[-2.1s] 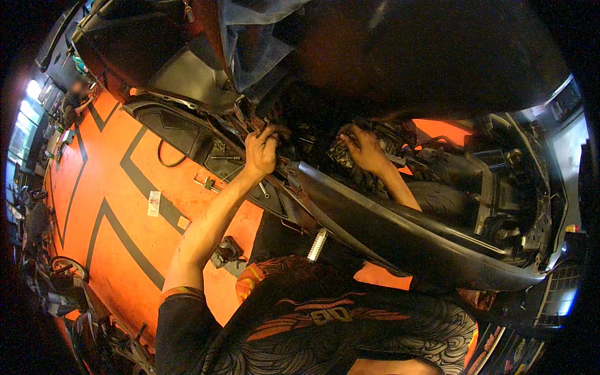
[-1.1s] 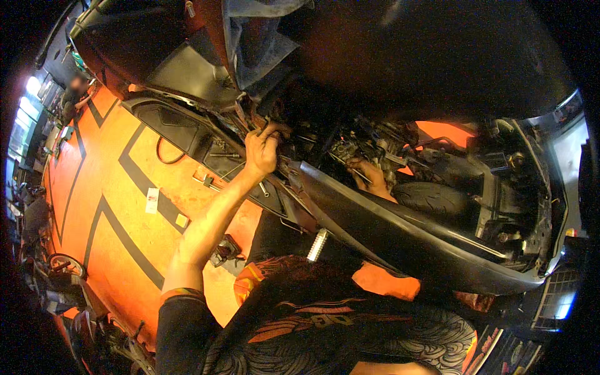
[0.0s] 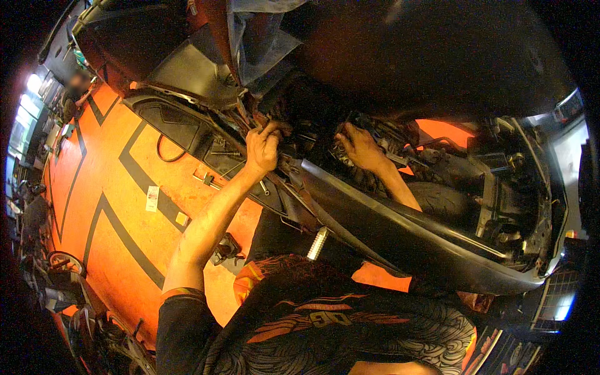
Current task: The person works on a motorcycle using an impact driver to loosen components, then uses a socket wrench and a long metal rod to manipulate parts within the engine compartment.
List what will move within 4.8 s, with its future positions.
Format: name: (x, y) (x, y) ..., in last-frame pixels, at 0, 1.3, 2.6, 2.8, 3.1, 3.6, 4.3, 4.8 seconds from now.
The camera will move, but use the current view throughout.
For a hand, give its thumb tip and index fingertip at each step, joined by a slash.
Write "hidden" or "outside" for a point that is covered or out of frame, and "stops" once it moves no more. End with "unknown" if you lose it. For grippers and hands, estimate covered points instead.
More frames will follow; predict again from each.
small metal wrench: (341, 130) (353, 162) (356, 134) (350, 135) (348, 130) (347, 130) (342, 131) (352, 153)
right hand: (341, 135)/(344, 132) (352, 166)/(351, 157) (358, 138)/(357, 134) (354, 135)/(353, 132) (348, 132)/(350, 132) (345, 133)/(345, 133) (342, 133)/(343, 133) (352, 158)/(349, 151)

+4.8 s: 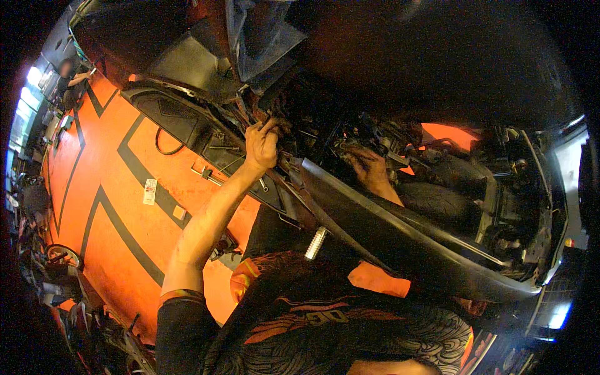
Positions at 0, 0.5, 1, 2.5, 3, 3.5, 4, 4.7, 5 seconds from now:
small metal wrench: (349, 151) (345, 162) (342, 134) (347, 126) (331, 134) (353, 163) (345, 132) (339, 136) (353, 165)
right hand: (348, 156)/(346, 149) (348, 165)/(346, 157) (347, 137)/(347, 130) (345, 128)/(344, 127) (335, 138)/(332, 132) (353, 165)/(351, 158) (352, 139)/(352, 130) (345, 144)/(345, 138) (352, 166)/(351, 159)

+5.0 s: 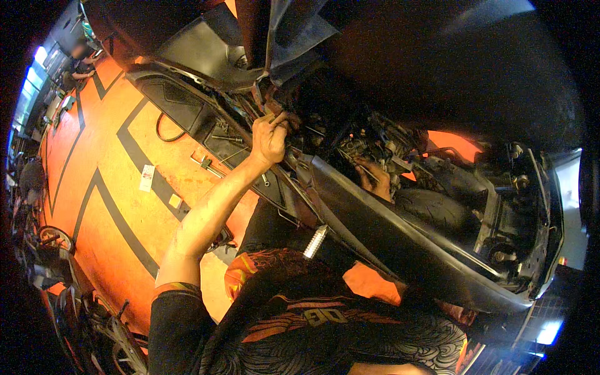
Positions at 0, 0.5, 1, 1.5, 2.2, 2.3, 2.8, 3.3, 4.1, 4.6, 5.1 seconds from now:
small metal wrench: (361, 167) (358, 143) (350, 133) (360, 168) (359, 143) (357, 140) (349, 132) (356, 160) (357, 140) (354, 149) (362, 153)
right hand: (360, 168)/(359, 161) (362, 149)/(363, 146) (353, 137)/(356, 131) (362, 168)/(361, 162) (362, 149)/(366, 152) (360, 148)/(364, 148) (351, 137)/(354, 131) (360, 166)/(356, 157) (359, 146)/(361, 144) (359, 156)/(360, 149) (362, 158)/(362, 152)

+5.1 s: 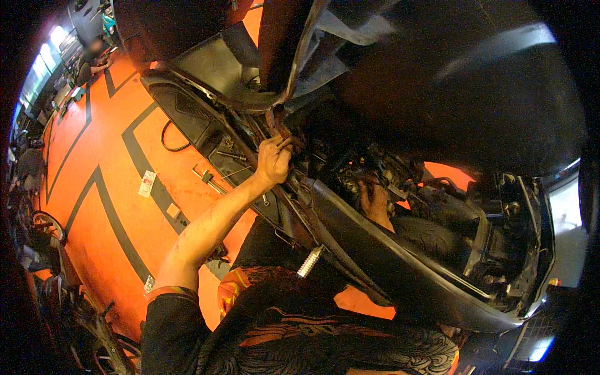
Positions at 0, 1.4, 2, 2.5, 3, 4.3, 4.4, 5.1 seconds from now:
small metal wrench: (361, 180) (360, 194) (354, 170) (361, 186) (359, 192) (355, 189) (356, 189) (363, 180)

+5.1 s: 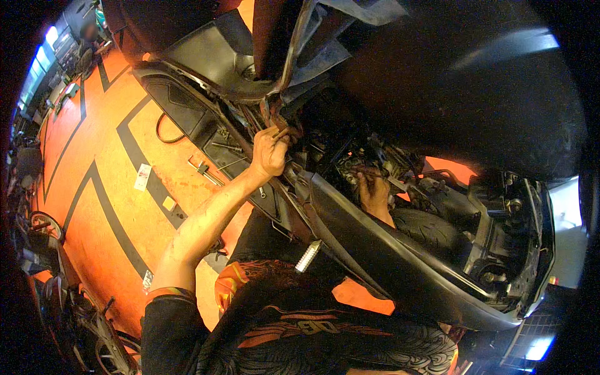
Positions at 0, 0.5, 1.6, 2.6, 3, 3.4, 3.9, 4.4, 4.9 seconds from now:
small metal wrench: (361, 172) (347, 151) (359, 171) (346, 156) (355, 180) (361, 177) (358, 172) (348, 151) (356, 183)
right hand: (362, 176)/(364, 172) (348, 157)/(353, 146) (359, 176)/(362, 172) (349, 163)/(353, 160) (358, 183)/(358, 177) (359, 182)/(360, 176) (358, 177)/(361, 172) (348, 158)/(352, 152) (357, 185)/(358, 179)

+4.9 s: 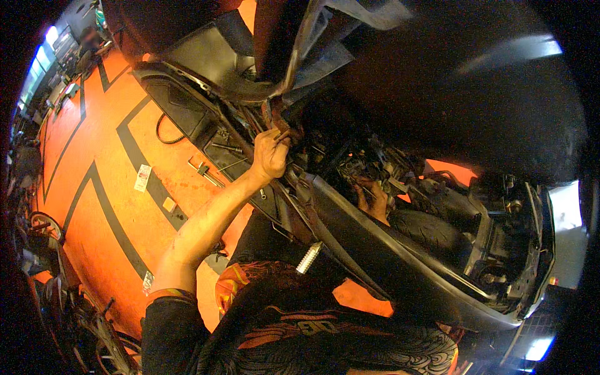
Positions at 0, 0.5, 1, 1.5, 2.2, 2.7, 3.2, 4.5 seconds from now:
small metal wrench: (357, 185) (360, 180) (357, 162) (357, 179) (359, 170) (348, 150) (361, 190) (361, 193)
right hand: (358, 187)/(360, 181) (361, 185)/(363, 177) (358, 165)/(364, 162) (355, 182)/(358, 177) (360, 176)/(364, 170) (349, 155)/(353, 150) (360, 190)/(362, 185) (359, 190)/(363, 186)

